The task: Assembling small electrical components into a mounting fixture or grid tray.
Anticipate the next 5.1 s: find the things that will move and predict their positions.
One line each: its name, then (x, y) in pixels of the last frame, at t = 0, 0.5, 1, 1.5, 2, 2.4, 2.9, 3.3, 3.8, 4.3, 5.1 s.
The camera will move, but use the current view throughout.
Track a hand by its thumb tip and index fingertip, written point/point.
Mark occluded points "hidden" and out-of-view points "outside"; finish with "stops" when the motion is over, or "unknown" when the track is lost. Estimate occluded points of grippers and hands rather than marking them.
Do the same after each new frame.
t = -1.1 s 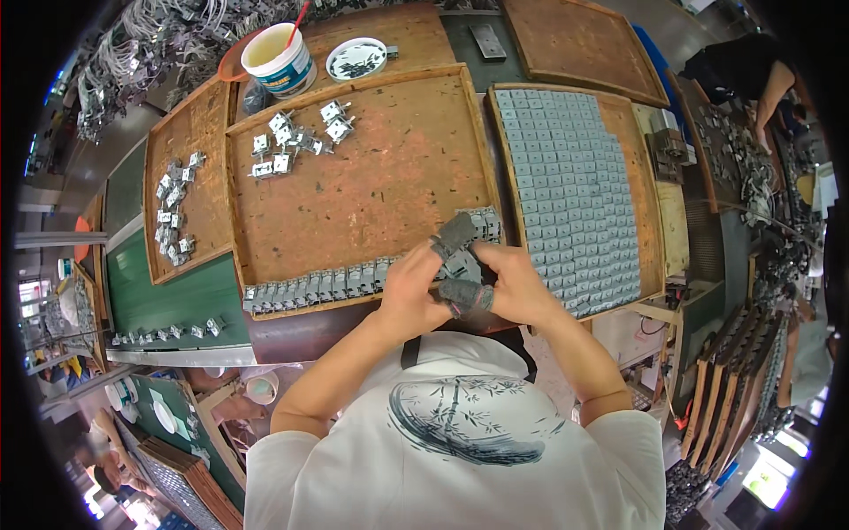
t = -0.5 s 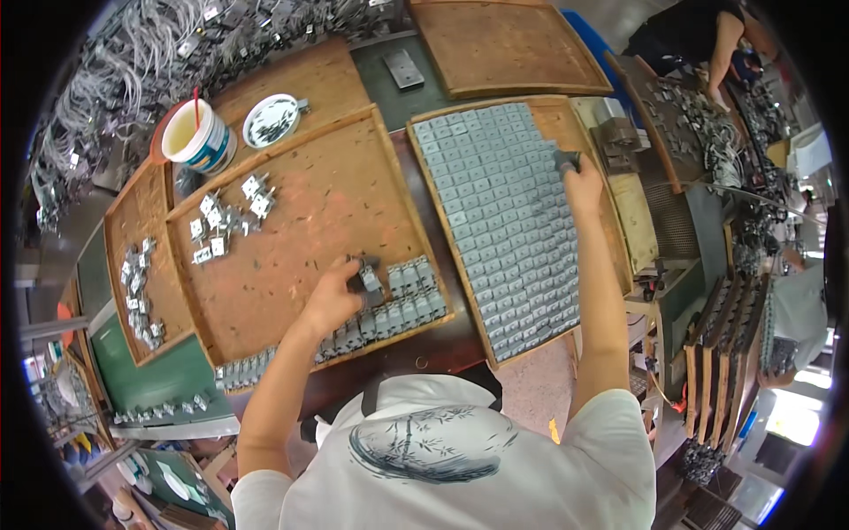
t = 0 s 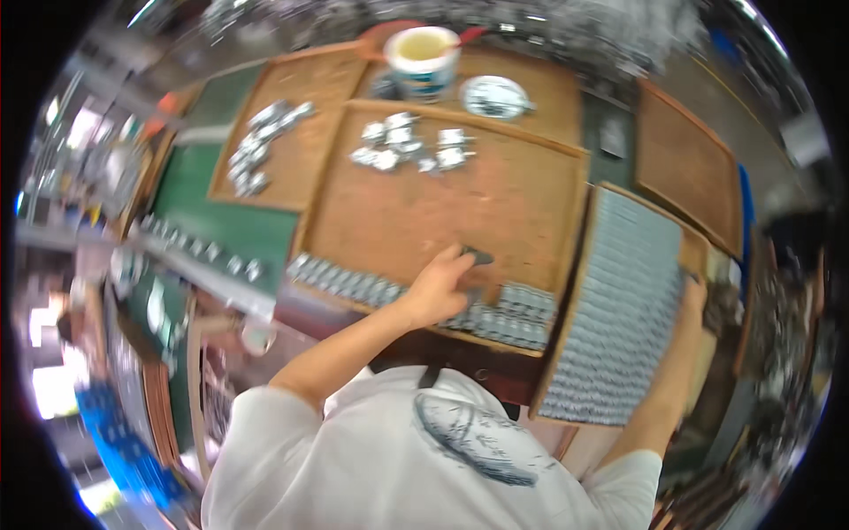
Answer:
small silver switch body: (253, 269) (234, 266) (400, 296) (487, 322) (497, 339) (491, 271) (483, 284) (497, 288) stops
small silver switch body: (235, 264) (235, 264) (235, 264) (235, 264) (235, 264) (235, 264) (235, 264) (235, 264) (225, 256) (269, 239) (479, 324)
small gray square cover: (668, 285) (656, 281) (494, 316) (506, 321) (502, 341) (487, 277) hidden hidden hidden hidden hidden
small gray square cover: hidden hidden hidden hidden hidden hidden (670, 278) (685, 282) (706, 287) (612, 307) (501, 329)
left hand: (469, 293)/(482, 260) (264, 271)/(254, 264) (404, 299)/(410, 260) (471, 332)/(492, 302) (492, 360)/(514, 312) (477, 283)/(491, 255) (454, 297)/(482, 278) (330, 255)/(325, 235) (256, 256)/(235, 248) (274, 244)/(276, 233) (465, 334)/(486, 303)
right hand: (686, 272)/(687, 266) (658, 277)/(661, 264) (488, 331)/(499, 307) (514, 339)/(518, 321) (481, 358)/(502, 340) (602, 309)/(599, 301) (673, 282)/(678, 278) (684, 273)/(687, 275) (707, 285)/(707, 277) (613, 303)/(618, 289) (513, 346)/(519, 333)

